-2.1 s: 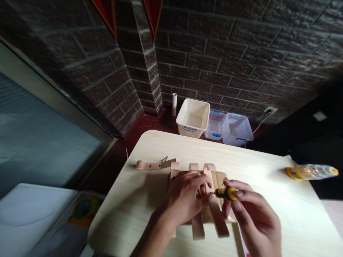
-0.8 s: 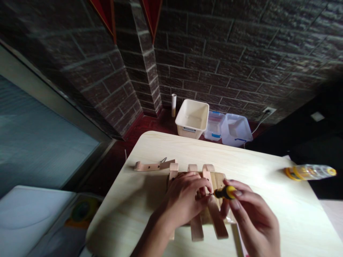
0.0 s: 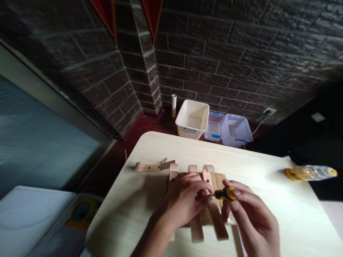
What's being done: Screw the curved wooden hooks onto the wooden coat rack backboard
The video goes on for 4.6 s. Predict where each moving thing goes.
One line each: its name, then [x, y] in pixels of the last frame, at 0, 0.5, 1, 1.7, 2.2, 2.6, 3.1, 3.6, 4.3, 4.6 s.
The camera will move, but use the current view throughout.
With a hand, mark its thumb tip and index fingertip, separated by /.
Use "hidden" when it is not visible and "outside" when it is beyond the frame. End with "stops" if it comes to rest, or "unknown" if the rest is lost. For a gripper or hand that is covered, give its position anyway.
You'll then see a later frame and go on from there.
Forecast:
left hand: [213, 197]/[214, 197] [211, 198]/[213, 198] [208, 198]/[212, 198] [202, 197]/[211, 199] [206, 200]/[213, 198] [209, 199]/[212, 200] stops
right hand: [232, 206]/[231, 196] [234, 204]/[230, 196] [235, 203]/[232, 195] [236, 202]/[233, 191] [234, 203]/[233, 194] [235, 203]/[236, 195] [234, 205]/[234, 198] [231, 204]/[229, 195] [231, 204]/[232, 200] [228, 210]/[227, 202]

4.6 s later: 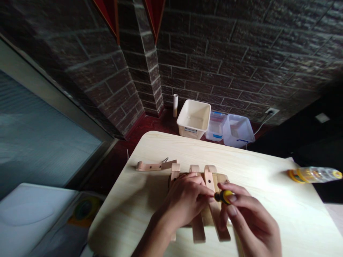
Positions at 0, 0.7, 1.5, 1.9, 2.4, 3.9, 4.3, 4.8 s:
right hand: [231, 212]/[230, 203] [225, 211]/[220, 209] [233, 209]/[227, 206] [236, 207]/[229, 204] [235, 210]/[229, 207] [237, 208]/[232, 203] [241, 209]/[235, 201] [240, 209]/[235, 199]

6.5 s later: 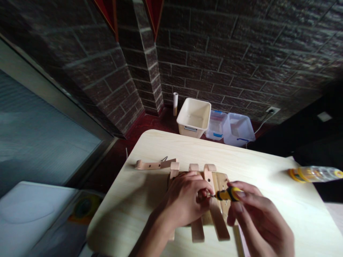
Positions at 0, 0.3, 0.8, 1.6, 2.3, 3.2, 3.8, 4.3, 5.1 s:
yellow and black screwdriver: [227, 194] [228, 195] [227, 195] [226, 202] stops
left hand: [207, 199]/[213, 198] [204, 199]/[213, 198] [208, 200]/[213, 199] [213, 199]/[215, 199] [215, 197]/[216, 198] [215, 197]/[215, 198] [217, 198]/[215, 199] [214, 198]/[214, 199] [210, 199]/[214, 199]
right hand: [238, 206]/[235, 198] [238, 206]/[236, 200] [238, 208]/[235, 197] [234, 217]/[234, 217] [239, 215]/[232, 210] [243, 215]/[237, 211] [236, 219]/[235, 213] [241, 213]/[237, 210] [240, 214]/[235, 211]

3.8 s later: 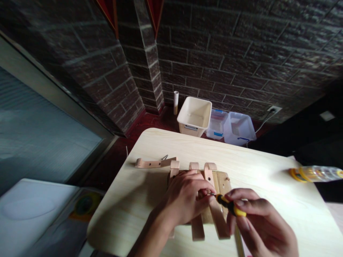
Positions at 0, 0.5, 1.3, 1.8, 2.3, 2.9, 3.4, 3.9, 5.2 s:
left hand: [217, 197]/[215, 198] [215, 197]/[215, 198] [210, 198]/[214, 197] [213, 197]/[214, 197] [212, 197]/[214, 197] [212, 196]/[213, 198] [212, 197]/[214, 197] [208, 197]/[213, 197] [208, 196]/[214, 197]
right hand: [237, 218]/[236, 213] [242, 212]/[238, 209] [241, 214]/[236, 210] [237, 215]/[233, 213] [238, 214]/[234, 210] [241, 213]/[238, 210] [237, 212]/[236, 208] [240, 212]/[237, 205] [242, 209]/[237, 203]

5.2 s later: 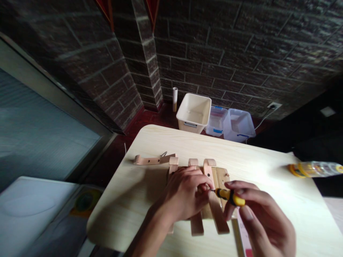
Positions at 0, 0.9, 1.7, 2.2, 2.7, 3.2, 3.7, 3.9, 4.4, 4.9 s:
yellow and black screwdriver: [228, 196] [226, 193] [231, 199] [239, 211] [236, 201] [238, 229] [235, 226] [234, 222] [232, 226] [231, 227]
wooden coat rack backboard with hooks: [199, 194] [199, 193] [201, 195] [201, 197] [198, 200] [199, 206] [199, 208] stops
left hand: [207, 192]/[213, 193] [204, 192]/[213, 192] [205, 194]/[211, 196] [207, 196]/[214, 195] [204, 192]/[212, 188] [201, 208]/[215, 200] [208, 208]/[217, 206] [211, 205]/[216, 205] [208, 205]/[216, 204] [207, 207]/[214, 205]
right hand: [241, 204]/[237, 199] [236, 206]/[232, 195] [235, 210]/[228, 191] [242, 217]/[225, 201] [247, 214]/[227, 187] [243, 243]/[223, 217] [237, 237]/[225, 222] [233, 232]/[225, 213] [242, 241]/[222, 212] [239, 246]/[224, 230]

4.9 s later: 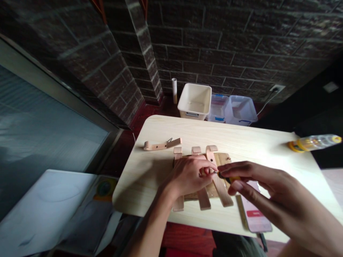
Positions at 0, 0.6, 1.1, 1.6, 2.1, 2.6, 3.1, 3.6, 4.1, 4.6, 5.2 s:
right hand: [233, 187]/[223, 182] [235, 187]/[225, 180] [236, 184]/[224, 171] [239, 186]/[226, 167] [237, 186]/[230, 172] [236, 185]/[226, 173] [233, 196]/[219, 184] [237, 196]/[224, 186] [240, 200]/[226, 183] [241, 190]/[230, 184] [242, 196]/[227, 180]

